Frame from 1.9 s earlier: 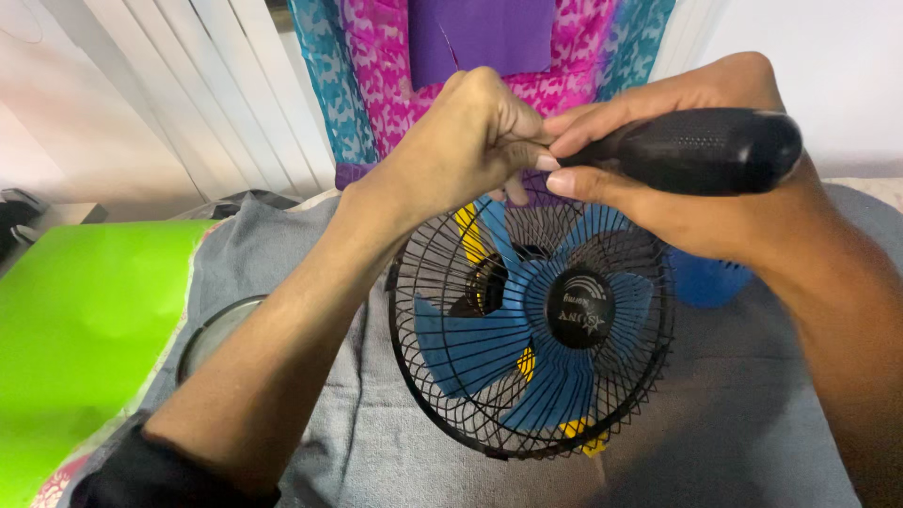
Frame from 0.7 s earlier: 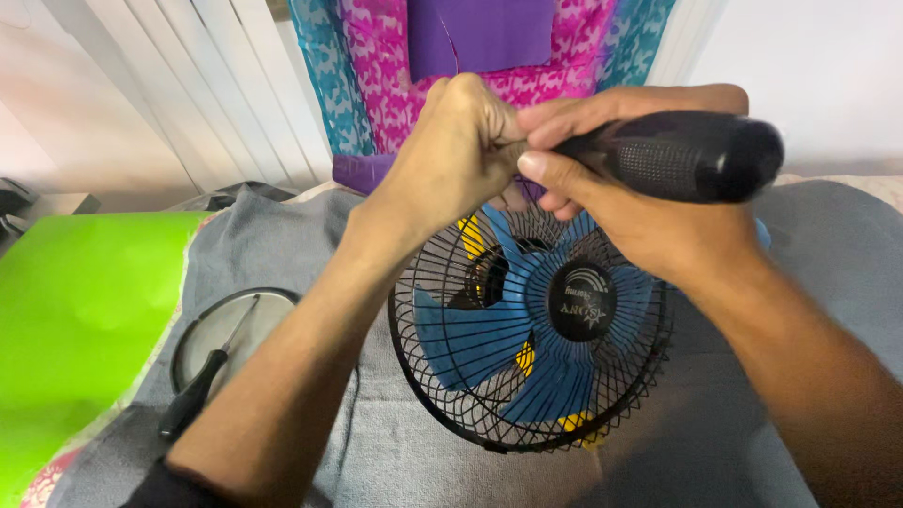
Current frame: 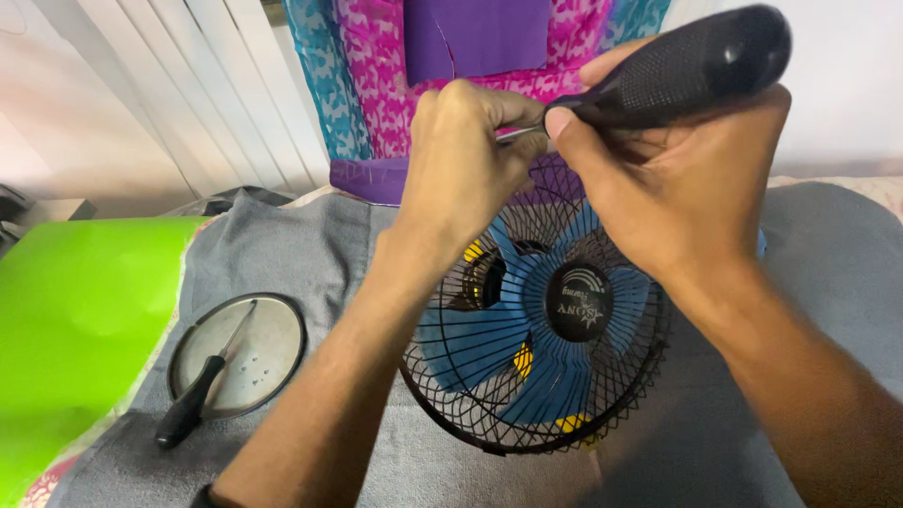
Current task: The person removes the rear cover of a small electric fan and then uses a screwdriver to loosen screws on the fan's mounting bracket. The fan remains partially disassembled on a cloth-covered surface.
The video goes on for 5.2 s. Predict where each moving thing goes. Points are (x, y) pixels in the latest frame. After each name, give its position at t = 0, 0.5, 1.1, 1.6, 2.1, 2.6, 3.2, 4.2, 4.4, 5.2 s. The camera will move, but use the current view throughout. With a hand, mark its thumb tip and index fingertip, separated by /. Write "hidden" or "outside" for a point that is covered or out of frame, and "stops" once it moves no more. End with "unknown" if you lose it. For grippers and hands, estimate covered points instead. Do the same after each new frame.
large black-handled screwdriver: (649, 85) (656, 121) (631, 176) (656, 145) (651, 177) (674, 166) (667, 158) (623, 183) (621, 141) (683, 104)
left hand: (551, 133)/(548, 117) (544, 140)/(554, 129) (550, 167)/(563, 149) (546, 148)/(566, 138) (537, 167)/(559, 170) (549, 144)/(556, 162) (545, 142)/(562, 145) (533, 166)/(562, 167) (532, 155)/(535, 175) (558, 131)/(564, 136)
right hand: (559, 105)/(581, 79) (554, 137)/(578, 105) (561, 206)/(570, 174) (556, 143)/(584, 119) (566, 213)/(566, 197) (569, 146)/(592, 143) (555, 175)/(563, 160) (553, 210)/(541, 177) (539, 167)/(536, 124) (556, 133)/(572, 118)

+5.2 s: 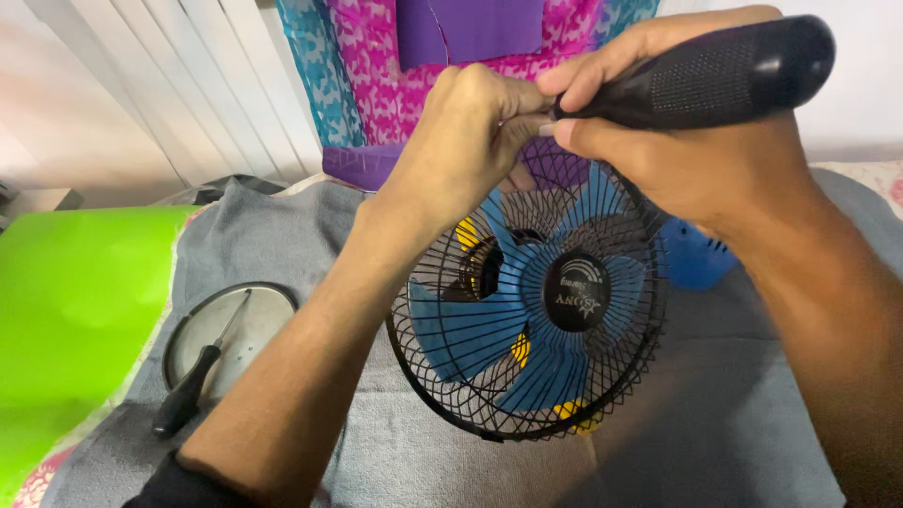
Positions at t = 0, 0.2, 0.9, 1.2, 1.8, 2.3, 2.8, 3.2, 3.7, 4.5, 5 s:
large black-handled screwdriver: (677, 85) (688, 97) (686, 132) (682, 159) (690, 130) (653, 167) (648, 175) (742, 110) (641, 82) (535, 101) (531, 104)
left hand: (550, 115)/(557, 121) (556, 119)/(567, 104) (559, 129)/(566, 136) (534, 141)/(552, 142) (491, 157)/(451, 86) (487, 158)/(454, 106) (485, 157)/(458, 111) (452, 123)/(457, 97) (491, 117)/(494, 112) (481, 126)/(479, 152) (468, 135)/(479, 152)
right hand: (548, 117)/(564, 101) (563, 121)/(590, 92) (565, 156)/(572, 146) (555, 138)/(569, 117) (551, 117)/(587, 92) (526, 153)/(548, 125) (521, 170)/(544, 137) (646, 81)/(663, 68) (582, 49)/(578, 58) (503, 138)/(529, 129) (505, 140)/(539, 145)

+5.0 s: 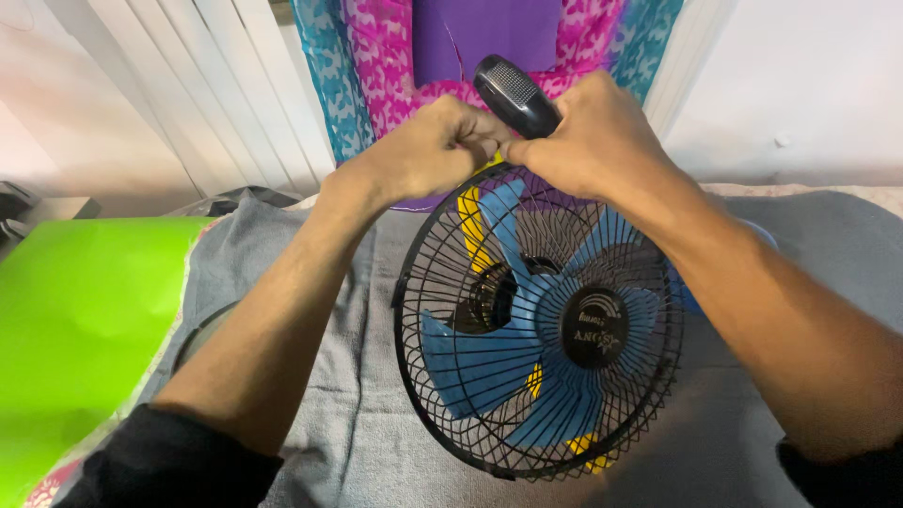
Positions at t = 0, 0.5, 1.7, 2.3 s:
left hand: (481, 152)/(492, 168) (479, 160)/(486, 160) (493, 148)/(502, 161) (494, 138)/(498, 152)
right hand: (517, 157)/(551, 162) (522, 159)/(536, 144) (509, 150)/(539, 151) (513, 153)/(565, 156)

